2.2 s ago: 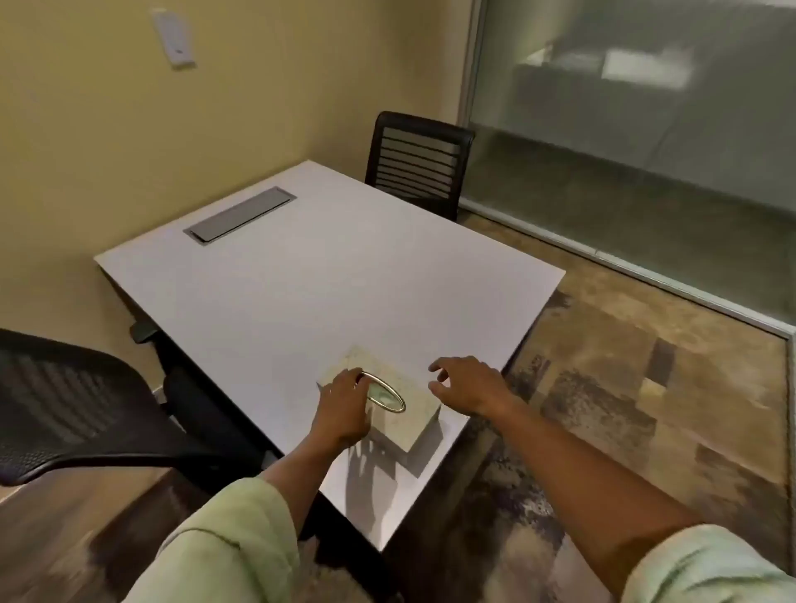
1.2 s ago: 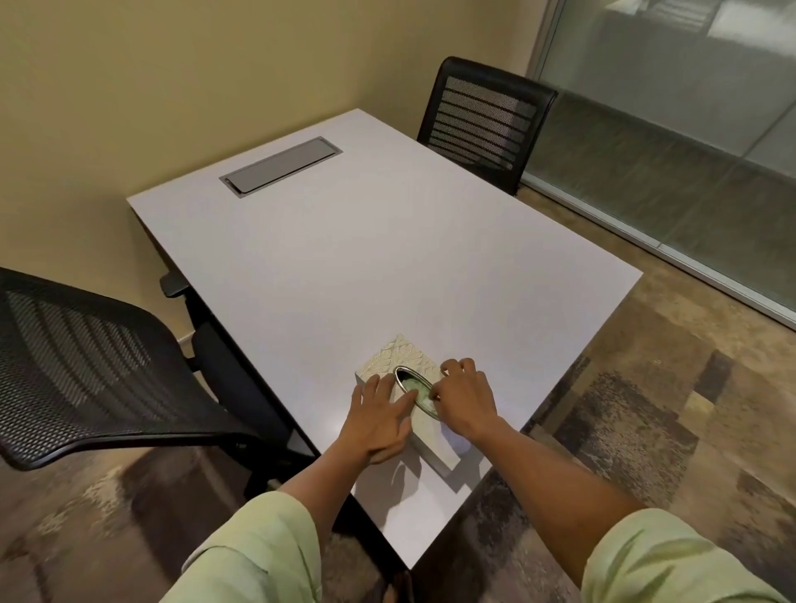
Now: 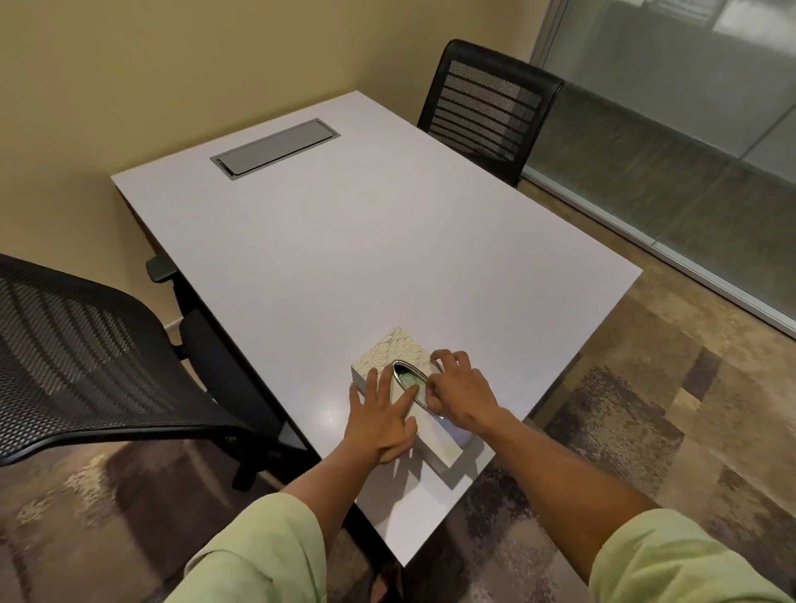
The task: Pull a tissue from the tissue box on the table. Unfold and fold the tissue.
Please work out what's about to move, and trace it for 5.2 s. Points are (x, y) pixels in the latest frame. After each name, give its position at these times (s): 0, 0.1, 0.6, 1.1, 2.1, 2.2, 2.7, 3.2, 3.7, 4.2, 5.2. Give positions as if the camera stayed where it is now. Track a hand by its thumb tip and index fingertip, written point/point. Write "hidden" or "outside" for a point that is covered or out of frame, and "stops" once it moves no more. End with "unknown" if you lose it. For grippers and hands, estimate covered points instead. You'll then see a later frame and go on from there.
white tissue: hidden hidden hidden (435, 387) (558, 382) (592, 398) (779, 531) outside outside hidden hidden
left hand: (411, 414)/(412, 381) (416, 415)/(411, 379) (422, 416)/(413, 383) (421, 417)/(414, 383) (525, 356)/(528, 347) (553, 365)/(559, 360) (714, 477)/(724, 456) outside outside unknown
right hand: (430, 388)/(435, 391) (432, 390)/(434, 391) (437, 390)/(437, 388) (447, 365)/(450, 369) (595, 379)/(589, 373) (641, 400)/(631, 392) outside outside unknown

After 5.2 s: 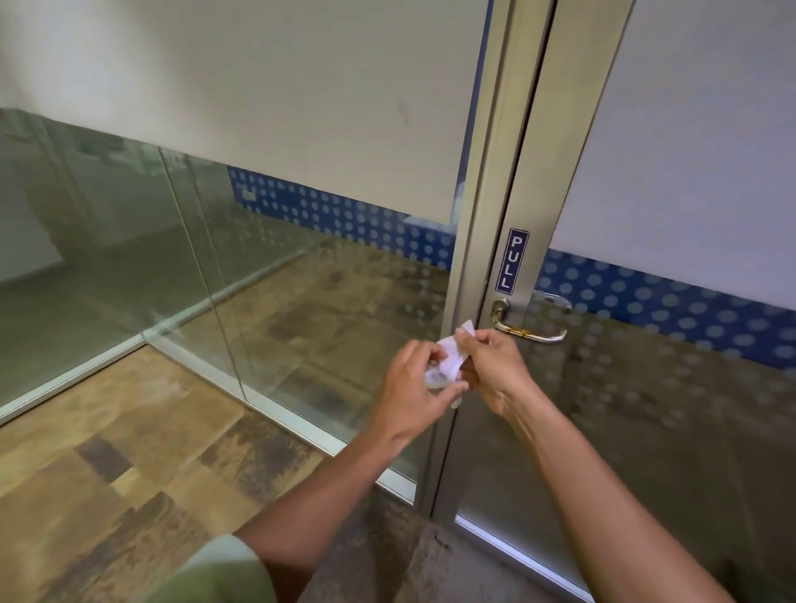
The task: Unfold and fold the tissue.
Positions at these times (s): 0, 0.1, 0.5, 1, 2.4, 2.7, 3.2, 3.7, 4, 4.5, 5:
white tissue: (450, 359) (454, 355) (475, 377) (467, 358) (447, 367) (460, 373) (462, 377) (463, 364) (471, 362) (482, 378) (486, 371)
left hand: (466, 383)/(445, 359) (461, 377)/(451, 357) (453, 354)/(451, 357) (449, 339)/(447, 342) (425, 329)/(427, 336) (439, 343)/(434, 353) (465, 332)/(466, 354) (460, 313)/(463, 334) (440, 312)/(438, 331) (435, 332)/(441, 340) (445, 350)/(454, 338)
right hand: (459, 330)/(458, 340) (465, 329)/(460, 341) (480, 331)/(489, 350) (461, 345)/(486, 344) (481, 382)/(483, 385) (521, 388)/(508, 388) (468, 392)/(497, 385) (463, 407)/(464, 407) (519, 403)/(509, 391) (532, 394)/(536, 386) (532, 379)/(582, 342)

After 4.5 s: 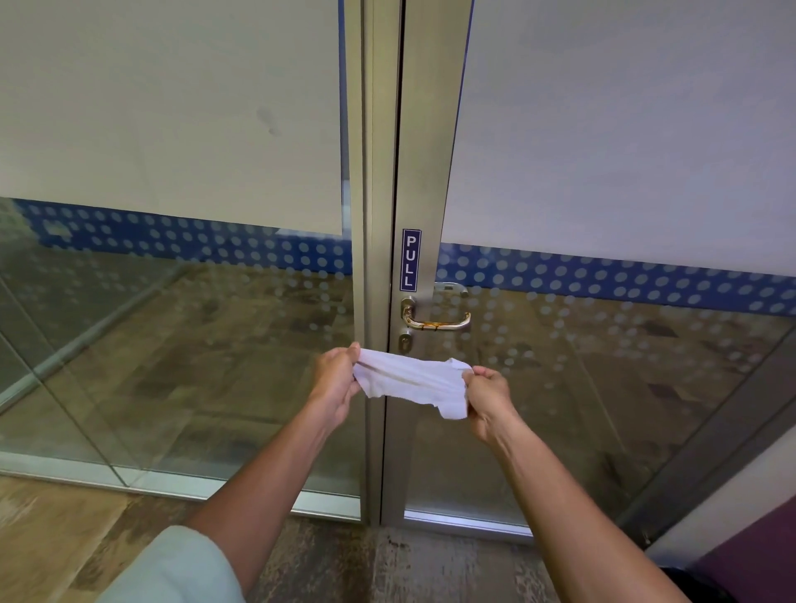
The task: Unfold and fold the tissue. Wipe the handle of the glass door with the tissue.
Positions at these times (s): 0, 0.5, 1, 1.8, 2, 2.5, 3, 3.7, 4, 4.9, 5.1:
white tissue: (413, 380) (416, 372) (424, 374) (436, 357) (436, 342) (441, 355) (440, 356) (435, 321) (436, 302) (400, 307) (402, 308)
left hand: (357, 348)/(365, 354) (371, 363)/(376, 349) (388, 358)/(391, 359) (419, 337)/(416, 343) (436, 348)/(437, 345) (431, 344)/(437, 340) (428, 337)/(433, 334) (390, 289)/(407, 253) (393, 283)/(407, 249) stops
right hand: (460, 380)/(461, 372) (459, 368)/(491, 322) (457, 375)/(456, 366) (450, 345)/(437, 350) (444, 328)/(422, 347) (456, 322)/(446, 340) (446, 352)/(441, 351) (445, 316)/(432, 319) (444, 294)/(432, 301) (404, 305)/(410, 303) (406, 312)/(408, 314)

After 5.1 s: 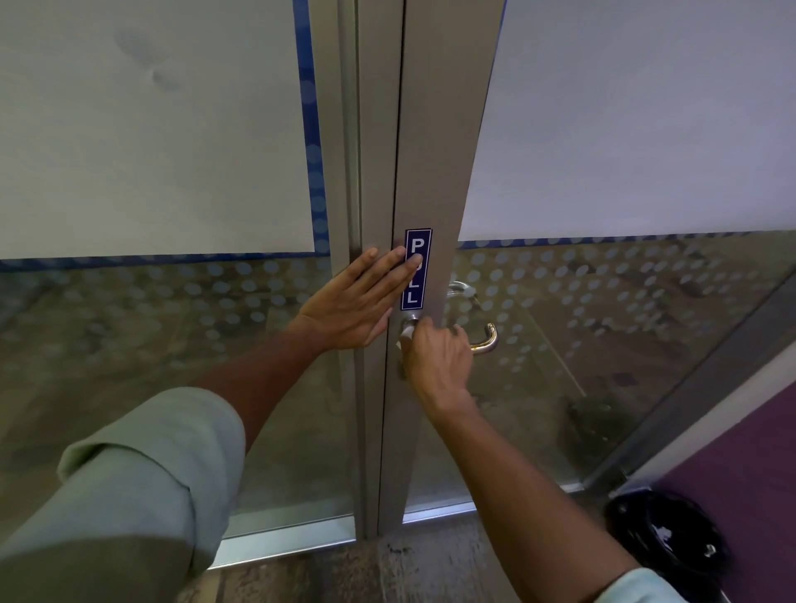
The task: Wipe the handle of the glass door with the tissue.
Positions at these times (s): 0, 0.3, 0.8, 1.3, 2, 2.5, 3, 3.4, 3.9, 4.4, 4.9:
white tissue: (407, 333) (415, 339) (444, 356) (483, 350) (491, 336) (491, 406) (407, 361) (415, 351) (434, 367) (477, 366) (499, 346)
right hand: (414, 338)/(416, 340) (424, 358)/(420, 339) (473, 364)/(449, 338) (504, 348)/(476, 334) (488, 347)/(482, 328) (490, 413)/(481, 397) (403, 363)/(406, 347) (404, 363)/(410, 338) (426, 374)/(419, 356) (473, 380)/(466, 359) (494, 361)/(492, 338)

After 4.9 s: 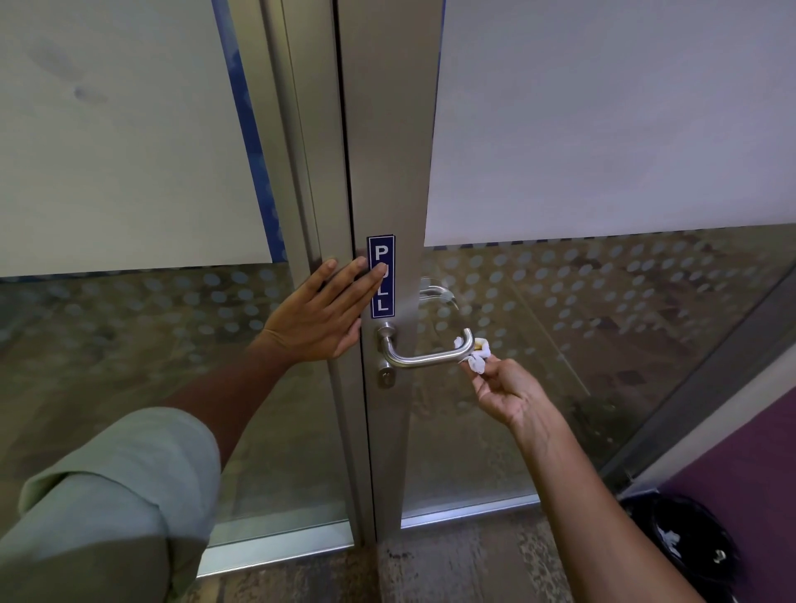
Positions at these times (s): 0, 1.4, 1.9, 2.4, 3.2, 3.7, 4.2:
white tissue: (475, 353) (387, 356) (370, 342) (378, 403) (370, 384) (365, 373) (396, 389)
right hand: (471, 368)/(467, 345) (386, 357)/(403, 345) (364, 351)/(373, 351) (376, 416)/(377, 400) (394, 355)/(405, 352) (359, 375)/(368, 366) (406, 393)/(400, 387)

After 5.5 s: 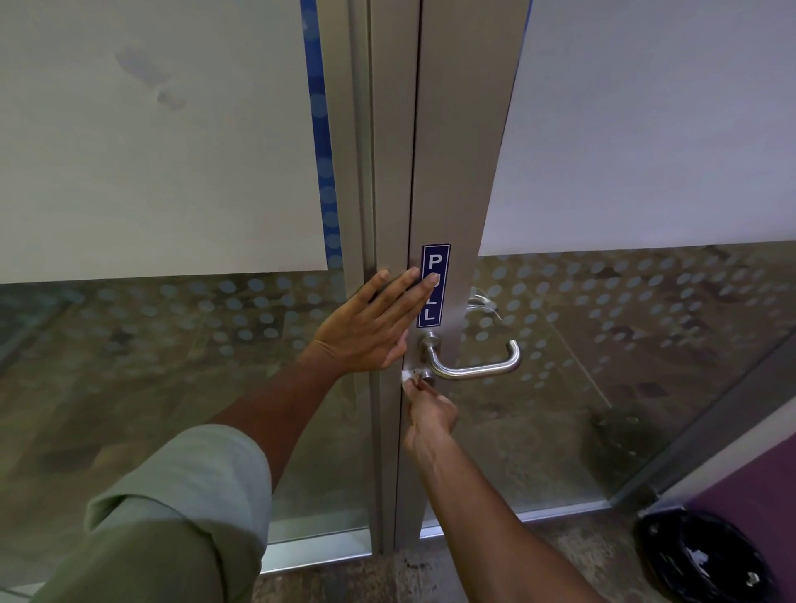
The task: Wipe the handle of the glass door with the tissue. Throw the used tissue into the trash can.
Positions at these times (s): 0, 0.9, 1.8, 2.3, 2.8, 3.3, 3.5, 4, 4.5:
white tissue: (408, 377) (521, 388) (538, 357) (589, 408) (680, 510) outside outside outside outside
left hand: (409, 326)/(430, 278) (408, 325)/(427, 275) (406, 337)/(425, 282) (478, 370)/(483, 314) (620, 503)/(616, 457) (783, 558)/(734, 496) outside/(782, 522) outside (787, 513)/(783, 485)
right hand: (398, 378)/(406, 377) (512, 390)/(524, 383) (544, 359)/(539, 354) (585, 415)/(587, 404) (674, 512)/(672, 504) outside outside outside outside

